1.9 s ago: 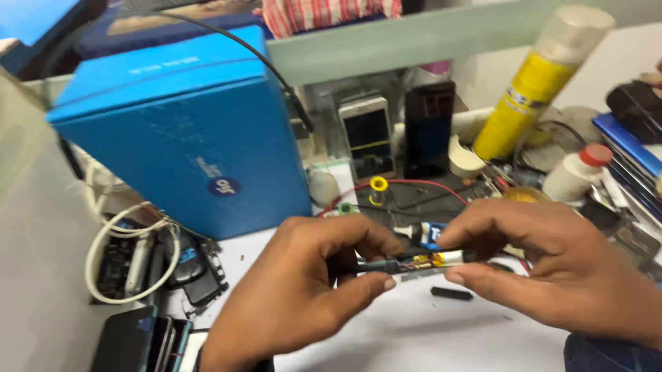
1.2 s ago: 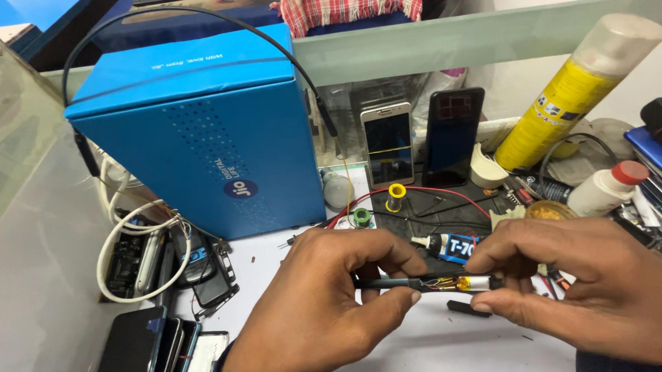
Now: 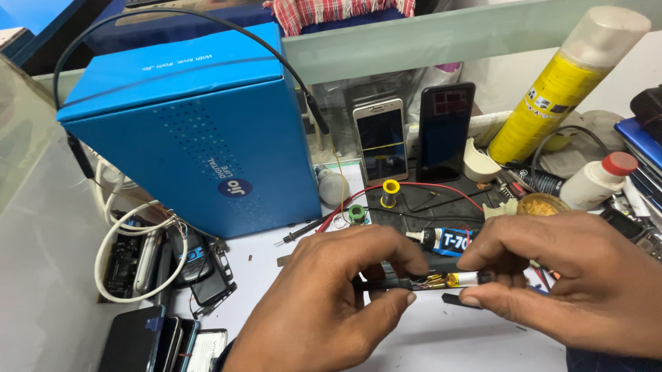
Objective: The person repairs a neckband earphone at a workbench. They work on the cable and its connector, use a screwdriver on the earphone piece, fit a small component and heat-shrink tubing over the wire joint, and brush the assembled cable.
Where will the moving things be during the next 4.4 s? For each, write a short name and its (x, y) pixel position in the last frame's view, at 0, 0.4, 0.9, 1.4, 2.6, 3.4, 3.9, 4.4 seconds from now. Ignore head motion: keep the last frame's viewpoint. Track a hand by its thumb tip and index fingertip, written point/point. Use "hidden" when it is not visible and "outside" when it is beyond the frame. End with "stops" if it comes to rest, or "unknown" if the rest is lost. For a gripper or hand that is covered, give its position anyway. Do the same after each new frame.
black neckband earphone with open battery housing: (416, 282) (416, 285) (415, 290) (415, 293) (426, 290) (430, 282) (424, 273) (413, 269)
left hand: (408, 299)/(417, 271) (414, 307)/(441, 262) (410, 312)/(435, 286) (414, 314)/(415, 287) (407, 304)/(411, 285) (415, 297)/(413, 275) (406, 286)/(411, 273) (414, 281)/(409, 264)
right hand: (476, 302)/(471, 270) (476, 302)/(467, 275) (481, 305)/(474, 274) (483, 307)/(475, 273) (486, 305)/(480, 273) (483, 289)/(474, 259) (481, 279)/(462, 241) (479, 281)/(459, 240)

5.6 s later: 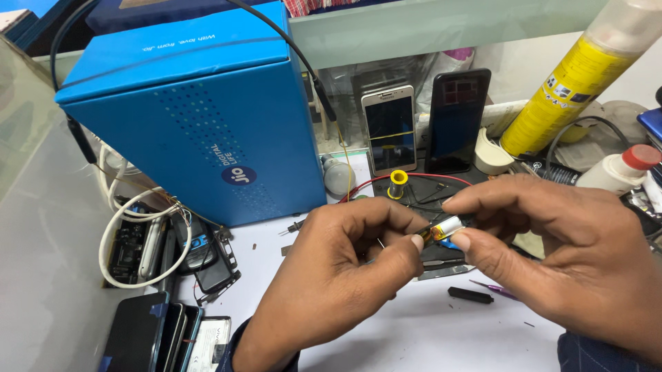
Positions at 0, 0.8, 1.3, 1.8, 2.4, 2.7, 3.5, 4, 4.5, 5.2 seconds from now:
black neckband earphone with open battery housing: (434, 232) (428, 227) (432, 231) (431, 230) (430, 230) (435, 229) (432, 220) (429, 214) (430, 214) (431, 206)
left hand: (412, 249)/(424, 241) (414, 244)/(411, 230) (415, 240)/(406, 234) (408, 232)/(412, 237) (411, 231)/(416, 228) (419, 248)/(418, 229) (440, 249)/(437, 223) (441, 239)/(438, 219) (440, 240)/(436, 217) (437, 232)/(428, 188)
right hand: (466, 247)/(456, 207) (467, 246)/(461, 207) (465, 251)/(462, 210) (469, 247)/(462, 209) (473, 246)/(464, 208) (472, 247)/(464, 208) (464, 220)/(470, 186) (451, 240)/(460, 208) (458, 232)/(466, 204) (492, 208)/(480, 185)

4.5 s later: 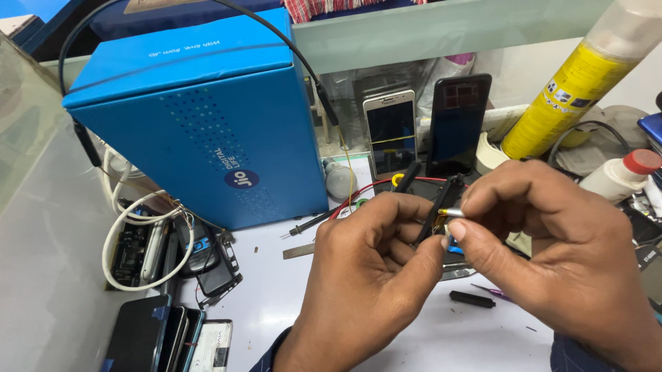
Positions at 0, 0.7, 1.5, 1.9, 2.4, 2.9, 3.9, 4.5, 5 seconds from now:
black neckband earphone with open battery housing: (431, 219) (432, 211) (418, 232) (415, 239) (408, 227) (408, 225) (427, 215) stops
left hand: (442, 244)/(437, 222) (438, 237)/(429, 193) (439, 245)/(435, 216) (442, 246)/(449, 223) (434, 242)/(435, 210) (421, 238)/(430, 203) (424, 240)/(404, 183) stops
right hand: (459, 237)/(467, 209) (493, 213)/(481, 190) (496, 210)/(484, 203) (490, 212)/(484, 210) (489, 221)/(476, 202) (496, 214)/(484, 200) (471, 253)/(462, 230) (471, 255)/(470, 216) (458, 254)/(455, 213)

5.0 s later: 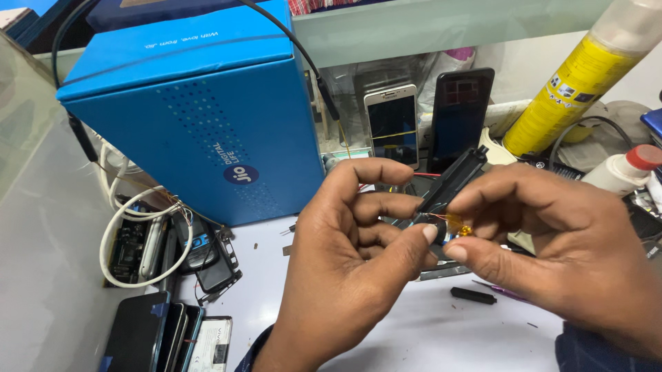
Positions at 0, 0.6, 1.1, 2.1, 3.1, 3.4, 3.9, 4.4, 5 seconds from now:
black neckband earphone with open battery housing: (430, 209) (429, 212) (427, 212) (425, 207) (431, 222) (429, 222) (425, 225) stops
left hand: (427, 232)/(405, 177) (427, 233)/(404, 179) (426, 232)/(403, 179) (424, 224)/(412, 177) (433, 243)/(428, 197) (433, 241)/(428, 195) (428, 243)/(431, 210) (429, 249)/(431, 215) (428, 251)/(430, 217)
right hand: (460, 251)/(457, 211) (464, 243)/(463, 222) (474, 228)/(465, 222) (484, 211)/(473, 194) (517, 209)/(504, 201) (515, 216)/(503, 198) (518, 208)/(498, 188) (505, 207)/(493, 186) (495, 205)/(478, 176)

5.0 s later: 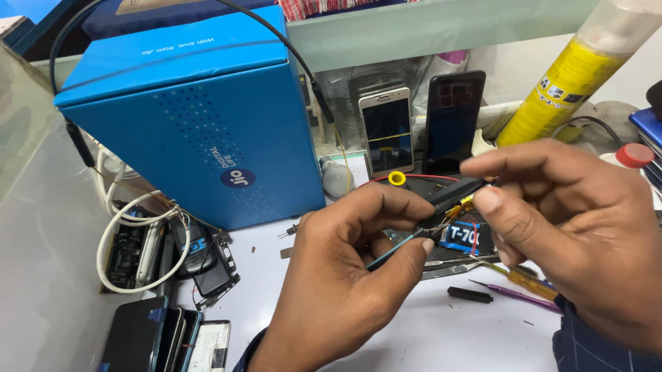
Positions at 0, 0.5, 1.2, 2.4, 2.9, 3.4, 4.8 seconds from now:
black neckband earphone with open battery housing: (424, 227) (425, 228) (425, 224) (418, 211) (423, 246) (406, 291) (407, 281)
small black plastic housing cover: (470, 295) (470, 295) (470, 295) (470, 295) (470, 295) (468, 293) (449, 255)
left hand: (424, 250)/(426, 216) (426, 252)/(426, 213) (426, 247)/(420, 199) (416, 235)/(418, 206) (404, 260)/(413, 232) (386, 303)/(394, 288) (385, 291)/(393, 277)
right hand: (489, 204)/(472, 176) (489, 197)/(469, 190) (499, 195)/(469, 187) (499, 186)/(462, 178) (523, 174)/(501, 158) (472, 300)/(466, 277) (460, 252)/(428, 250)

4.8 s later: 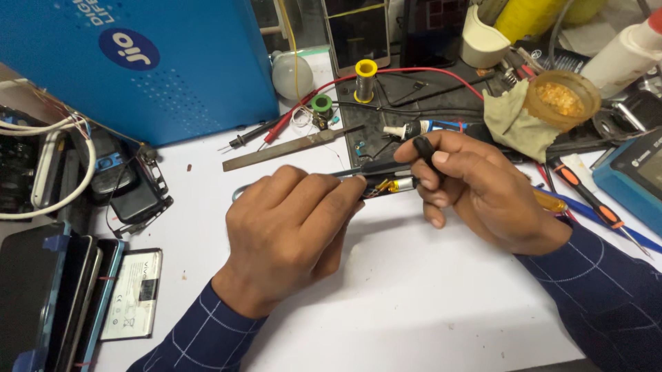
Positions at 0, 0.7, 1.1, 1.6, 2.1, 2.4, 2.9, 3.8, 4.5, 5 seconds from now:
black neckband earphone with open battery housing: (372, 187) (358, 171) (323, 163) (321, 168) (340, 175) (353, 181) (352, 179) (352, 180) (352, 178) (347, 173)
small black plastic housing cover: (427, 153) (400, 168) (449, 134) (463, 123) (426, 156) (398, 181) (388, 193) (390, 193) (428, 171) (437, 156)
left hand: (345, 202)/(355, 181) (365, 189)/(339, 175) (332, 173)/(344, 159) (331, 177)/(340, 163) (349, 187)/(353, 170) (363, 198)/(368, 178) (365, 203)/(369, 180) (365, 201)/(370, 186) (362, 198)/(369, 177) (357, 193)/(364, 172)
right hand: (441, 156)/(403, 158) (402, 176)/(395, 198) (460, 122)/(419, 143) (486, 111)/(452, 117) (436, 168)/(419, 145) (407, 204)/(405, 177) (398, 214)/(391, 182) (405, 214)/(394, 181) (430, 183)/(426, 154) (446, 156)/(445, 138)

